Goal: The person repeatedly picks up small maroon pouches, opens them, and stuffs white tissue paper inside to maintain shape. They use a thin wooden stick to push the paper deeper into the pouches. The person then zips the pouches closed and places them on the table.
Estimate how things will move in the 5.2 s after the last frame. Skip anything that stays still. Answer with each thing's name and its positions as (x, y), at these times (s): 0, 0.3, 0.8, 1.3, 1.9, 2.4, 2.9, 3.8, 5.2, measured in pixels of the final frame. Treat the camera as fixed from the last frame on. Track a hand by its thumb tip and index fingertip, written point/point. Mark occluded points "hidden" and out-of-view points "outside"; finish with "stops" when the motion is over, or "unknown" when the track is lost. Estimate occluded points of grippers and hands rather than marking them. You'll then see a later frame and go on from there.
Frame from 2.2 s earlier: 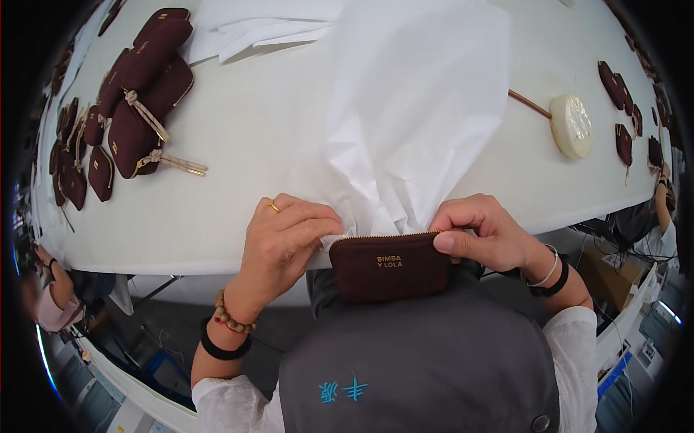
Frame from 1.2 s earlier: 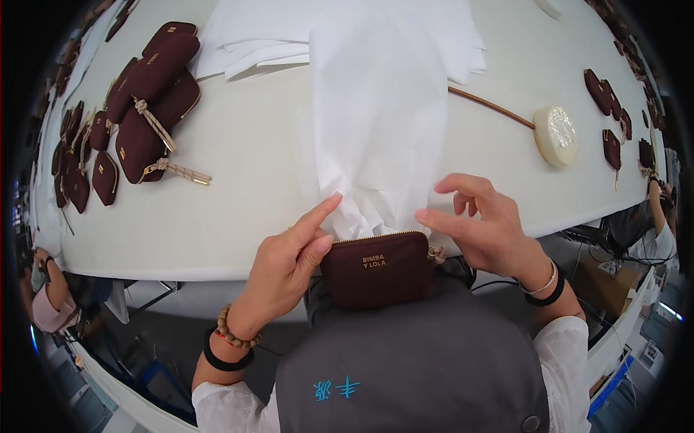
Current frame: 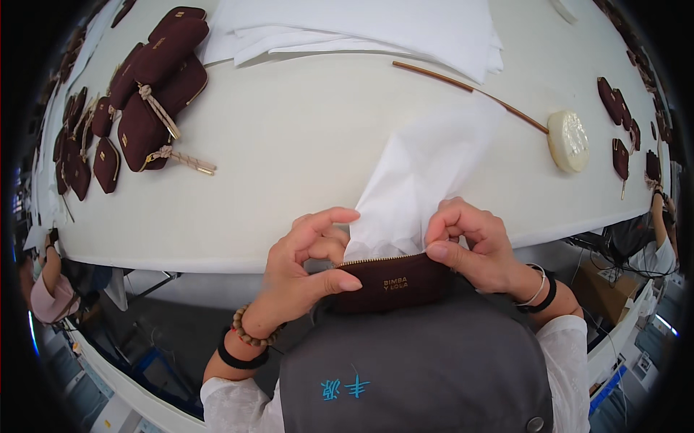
maroon zip pouch: (390, 285) (390, 273) (387, 278) (389, 290) (363, 188) (371, 207) (364, 189) (378, 208) (371, 191)
white tissue paper sheet: (418, 184) (432, 172) (386, 166) (391, 203) (348, 231) (386, 223) (385, 213) (388, 162) (363, 183)
left hand: (362, 274)/(360, 226) (359, 285)/(363, 268) (364, 274)/(365, 241) (372, 295)/(368, 277) (355, 253)/(366, 210) (363, 215)/(369, 186) (363, 183)/(353, 171) (358, 183)/(352, 136) (365, 219)/(324, 161)
right hand: (427, 255)/(428, 242) (430, 262)/(440, 252) (425, 260)/(433, 248) (424, 259)/(426, 219) (417, 285)/(403, 239) (404, 177)/(399, 156) (414, 169)/(402, 160) (391, 150)/(384, 154) (410, 224)/(402, 188)

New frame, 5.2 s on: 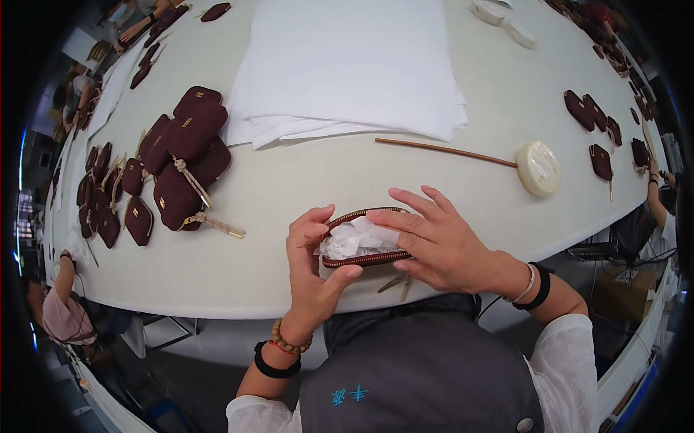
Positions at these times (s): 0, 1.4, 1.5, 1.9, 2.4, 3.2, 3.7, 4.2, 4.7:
maroon zip pouch: (367, 244) (380, 299) (381, 303) (383, 310) (380, 263) (383, 258) (394, 258) (382, 251) (380, 246)
white tissue paper sheet: (360, 238) (380, 259) (379, 263) (383, 276) (401, 272) (393, 265) (403, 259) (378, 249) (380, 244)
left hand: (363, 264)/(330, 224) (353, 250)/(331, 253) (354, 258)/(334, 257) (377, 310)/(357, 289) (378, 299)/(381, 285) (380, 282)/(380, 275) (390, 279)/(391, 266) (364, 271)/(350, 249) (352, 273)/(333, 248)
right hand: (401, 267)/(390, 240) (404, 261)/(403, 244) (403, 263)/(403, 248) (399, 298)/(387, 267) (401, 275)/(389, 239) (401, 254)/(405, 246) (422, 263)/(415, 247) (412, 234)/(406, 223) (414, 227)/(406, 220)

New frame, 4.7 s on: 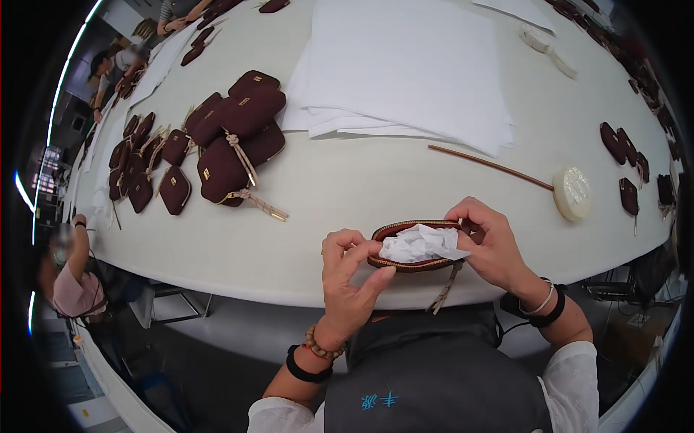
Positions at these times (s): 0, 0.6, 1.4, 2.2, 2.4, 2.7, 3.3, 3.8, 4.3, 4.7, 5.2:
maroon zip pouch: (421, 247) (418, 257) (405, 262) (415, 270) (420, 272) (413, 276) (409, 267) (416, 262) (406, 266) (430, 241) (434, 246)
white tissue paper sheet: (421, 245) (420, 250) (406, 260) (408, 265) (413, 265) (403, 269) (395, 267) (402, 267) (391, 270) (384, 264) (420, 257)
left hand: (391, 269)/(375, 242) (402, 257)/(414, 245) (412, 280)/(423, 254) (415, 285)/(418, 262) (417, 286)/(424, 268) (421, 286)/(420, 263) (418, 285)/(387, 241) (427, 276)/(412, 255) (417, 277)/(392, 253) (418, 263)/(391, 229) (436, 262)/(444, 244)
right hand: (454, 233)/(448, 225) (438, 242)/(424, 230) (433, 262)/(425, 258) (466, 260)/(449, 247) (471, 263)/(453, 253) (455, 261)/(443, 257) (445, 261)/(438, 253) (442, 248)/(434, 240) (416, 254)/(409, 236) (408, 256)/(406, 246) (470, 232)/(467, 221)

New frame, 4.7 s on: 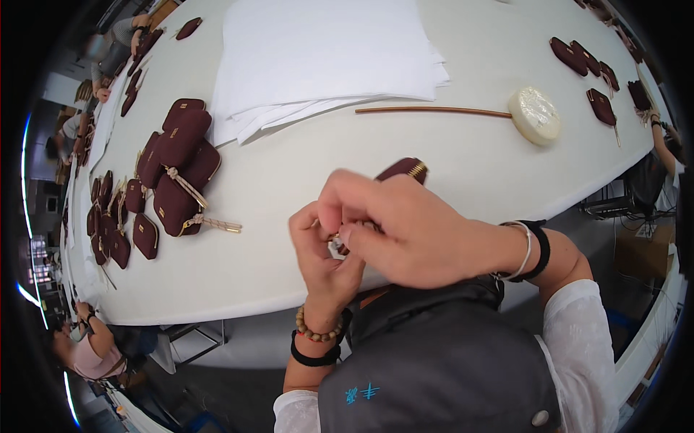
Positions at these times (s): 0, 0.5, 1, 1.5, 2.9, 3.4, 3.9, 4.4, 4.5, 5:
maroon zip pouch: (374, 211) (381, 216) (401, 217) (387, 216) (435, 203) (436, 210) (444, 224) (447, 223) (439, 214) (430, 214)
white tissue paper sheet: (337, 248) (372, 231) (409, 213) hidden hidden hidden hidden hidden hidden hidden
left hand: (376, 237)/(331, 211) (394, 231)/(391, 210) (416, 231)/(396, 184) (393, 197)/(383, 171) (436, 260)/(397, 181) (431, 273)/(396, 188) (413, 267)/(372, 197) (417, 276)/(377, 210) (428, 282)/(402, 215) (433, 241)/(412, 199)
right hand: (349, 235)/(341, 226) (416, 189)/(408, 179) (451, 188)/(442, 179) (392, 176)/(391, 154) (417, 239)/(421, 169) (424, 233)/(431, 163) (425, 228)/(423, 152) (420, 250)/(406, 199) (424, 239)/(409, 189) (473, 246)/(462, 188)

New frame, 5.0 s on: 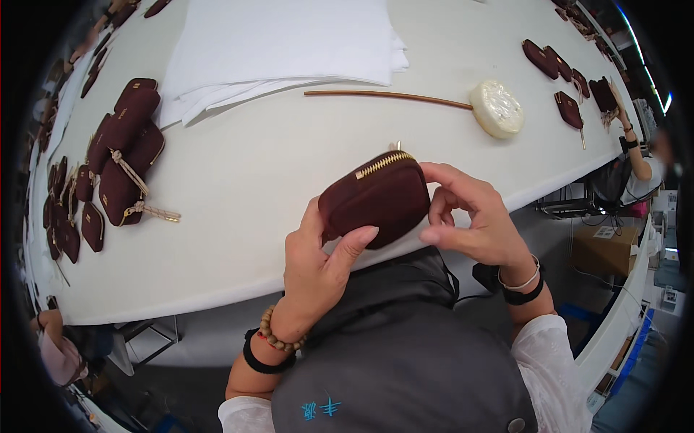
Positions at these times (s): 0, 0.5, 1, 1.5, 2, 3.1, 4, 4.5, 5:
maroon zip pouch: (375, 202) (372, 207) (372, 207) (372, 207) (369, 210) (366, 221) (393, 215) (412, 197) (423, 206)
left hand: (376, 232)/(354, 185) (382, 257)/(333, 175) (365, 264)/(309, 193) (352, 266)/(301, 200) (369, 231)/(352, 191) (261, 214)/(288, 189) (370, 243)/(301, 170) (381, 253)/(360, 191) (374, 259)/(347, 199)
right hand: (422, 237)/(410, 174) (414, 164)/(429, 116) (351, 199)/(346, 105) (360, 197)/(362, 92) (424, 211)/(385, 188) (405, 173)/(382, 160) (414, 170)/(396, 176) (377, 248)/(377, 163) (395, 208)/(412, 123)

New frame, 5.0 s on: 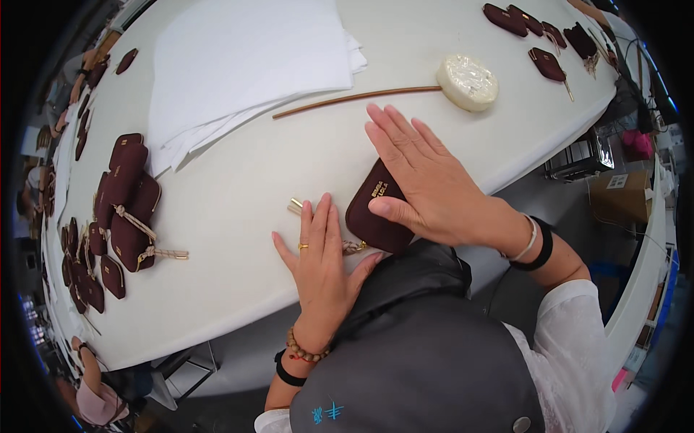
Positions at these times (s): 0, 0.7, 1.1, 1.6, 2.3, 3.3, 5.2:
maroon zip pouch: (385, 206) (385, 206) (393, 195) (385, 208) (398, 173) (406, 193) (369, 187)
left hand: (374, 257)/(334, 205) (397, 244)/(352, 188) (362, 242)/(347, 203) (358, 240)/(369, 229) (392, 251)/(391, 213) (378, 244)/(369, 205) (365, 221)/(342, 176)
right hand: (372, 206)/(373, 119) (393, 181)/(394, 117) (416, 204)/(414, 155) (414, 215)/(396, 196) (453, 114)/(465, 40) (383, 182)/(383, 123) (406, 137)/(375, 128)

